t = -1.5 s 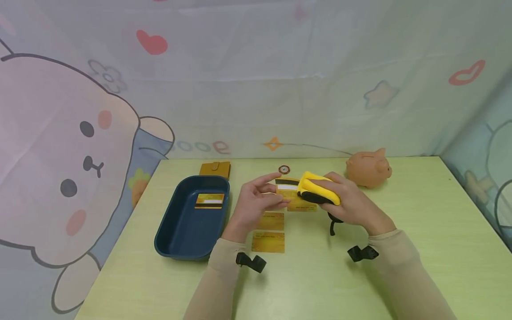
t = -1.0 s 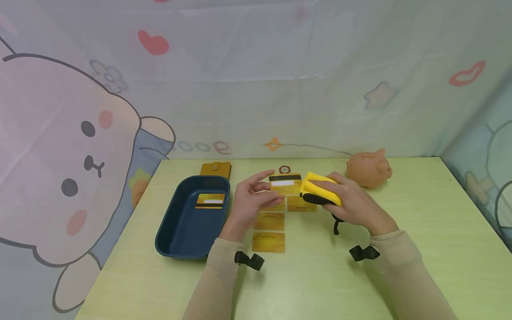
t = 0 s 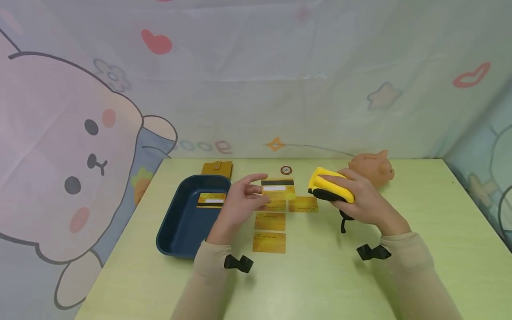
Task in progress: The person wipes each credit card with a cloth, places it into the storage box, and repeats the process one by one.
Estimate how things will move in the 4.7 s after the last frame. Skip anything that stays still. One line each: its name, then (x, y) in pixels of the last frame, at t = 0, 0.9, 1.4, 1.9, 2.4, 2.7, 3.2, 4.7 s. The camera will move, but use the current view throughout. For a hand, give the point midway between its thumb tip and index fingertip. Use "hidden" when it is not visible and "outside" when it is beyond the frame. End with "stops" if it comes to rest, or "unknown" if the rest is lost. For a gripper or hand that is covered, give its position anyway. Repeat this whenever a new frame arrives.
gold credit card: (278, 189) (211, 189) (206, 194) (208, 197) (210, 199) stops
left hand: (266, 185) (204, 178) (200, 187) (199, 189) (201, 190) (202, 191) (202, 189) (290, 199)

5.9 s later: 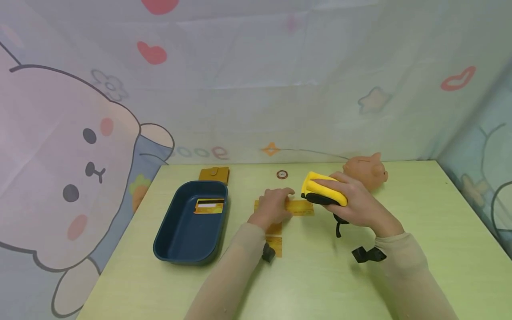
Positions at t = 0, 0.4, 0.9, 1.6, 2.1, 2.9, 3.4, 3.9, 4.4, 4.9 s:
yellow and black cleaning cloth: (323, 189) (323, 189) (324, 189) (324, 190) (324, 189) (314, 195) (309, 196) (301, 199) (299, 200) (305, 197)
gold credit card: (299, 207) (299, 207) (300, 207) (300, 207) (300, 205) (295, 202) (294, 206) (291, 202) (288, 198) (285, 194)
left hand: (288, 201) (289, 202) (289, 203) (288, 202) (290, 199) (286, 196) (286, 198) (287, 199) (283, 193) (278, 190)
right hand: (314, 191) (315, 191) (315, 191) (315, 192) (315, 192) (305, 197) (301, 198) (294, 202) (291, 202) (297, 200)

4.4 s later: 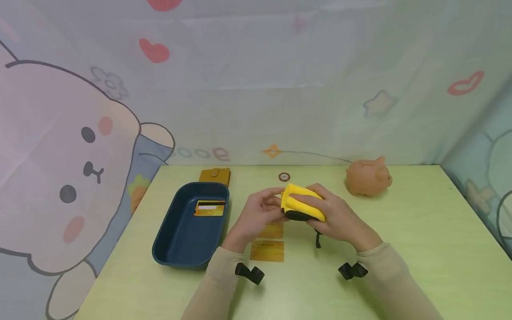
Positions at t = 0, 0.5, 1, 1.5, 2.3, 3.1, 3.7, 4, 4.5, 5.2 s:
yellow and black cleaning cloth: (302, 204) (308, 201) (315, 199) (322, 195) (325, 193) (325, 193) (315, 198) (307, 202) (302, 204) (307, 201)
gold credit card: (292, 202) (289, 198) (281, 191) (280, 194) (286, 203) (291, 201) (295, 207) (294, 205) (292, 202) (289, 197)
left hand: (286, 196) (280, 193) (270, 187) (266, 191) (271, 199) (278, 201) (282, 199) (288, 201) (288, 198) (280, 191)
right hand: (294, 206) (299, 204) (307, 201) (315, 197) (318, 195) (319, 195) (307, 200) (299, 203) (294, 206) (299, 204)

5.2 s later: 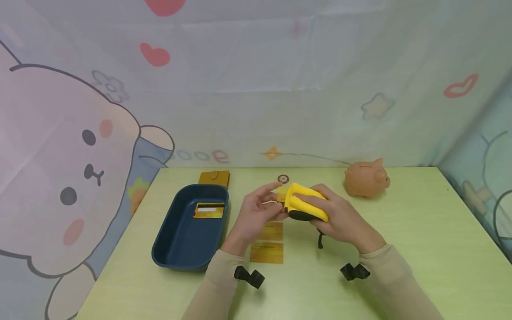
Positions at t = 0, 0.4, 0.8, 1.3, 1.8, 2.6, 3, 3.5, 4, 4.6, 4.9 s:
yellow and black cleaning cloth: (306, 203) (311, 202) (317, 200) (319, 197) stops
gold credit card: (288, 198) (286, 195) (284, 194) (284, 196) (277, 196) (239, 193) (217, 191) (203, 200) (199, 213) (204, 222) (205, 225)
left hand: (279, 192) (274, 189) (271, 188) (271, 190) (265, 191) (229, 186) (209, 185) (195, 192) (193, 205) (197, 215) (199, 216)
right hand: (298, 205) (304, 203) (309, 201) (311, 199) stops

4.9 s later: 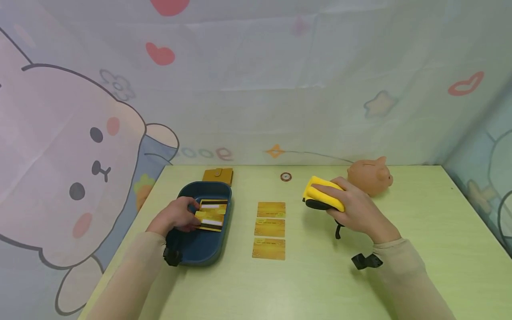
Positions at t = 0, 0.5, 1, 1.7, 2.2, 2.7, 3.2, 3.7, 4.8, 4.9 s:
left hand: (203, 213) (203, 213) (202, 214) (217, 199) (250, 196) (279, 206) (277, 216) (274, 237) (273, 244) (273, 244)

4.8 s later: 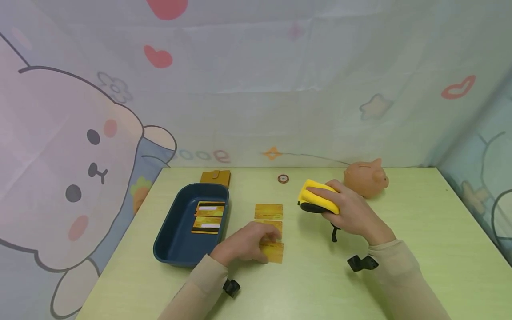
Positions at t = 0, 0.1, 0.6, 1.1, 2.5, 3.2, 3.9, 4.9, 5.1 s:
yellow and black cleaning cloth: (318, 196) (318, 197) (318, 197) (318, 197) (318, 197) (310, 201) (296, 205) (307, 203) (311, 203)
gold credit card: (268, 252) (268, 252) (267, 250) (269, 251) (285, 218) (292, 208) hidden (283, 199) (282, 197)
left hand: (270, 245) (270, 245) (270, 245) (270, 246) (280, 208) (279, 200) (288, 203) (275, 190) (273, 189)
right hand: (311, 198) (311, 198) (312, 198) (310, 199) (311, 199) (302, 202) (289, 208) (299, 205) (303, 205)

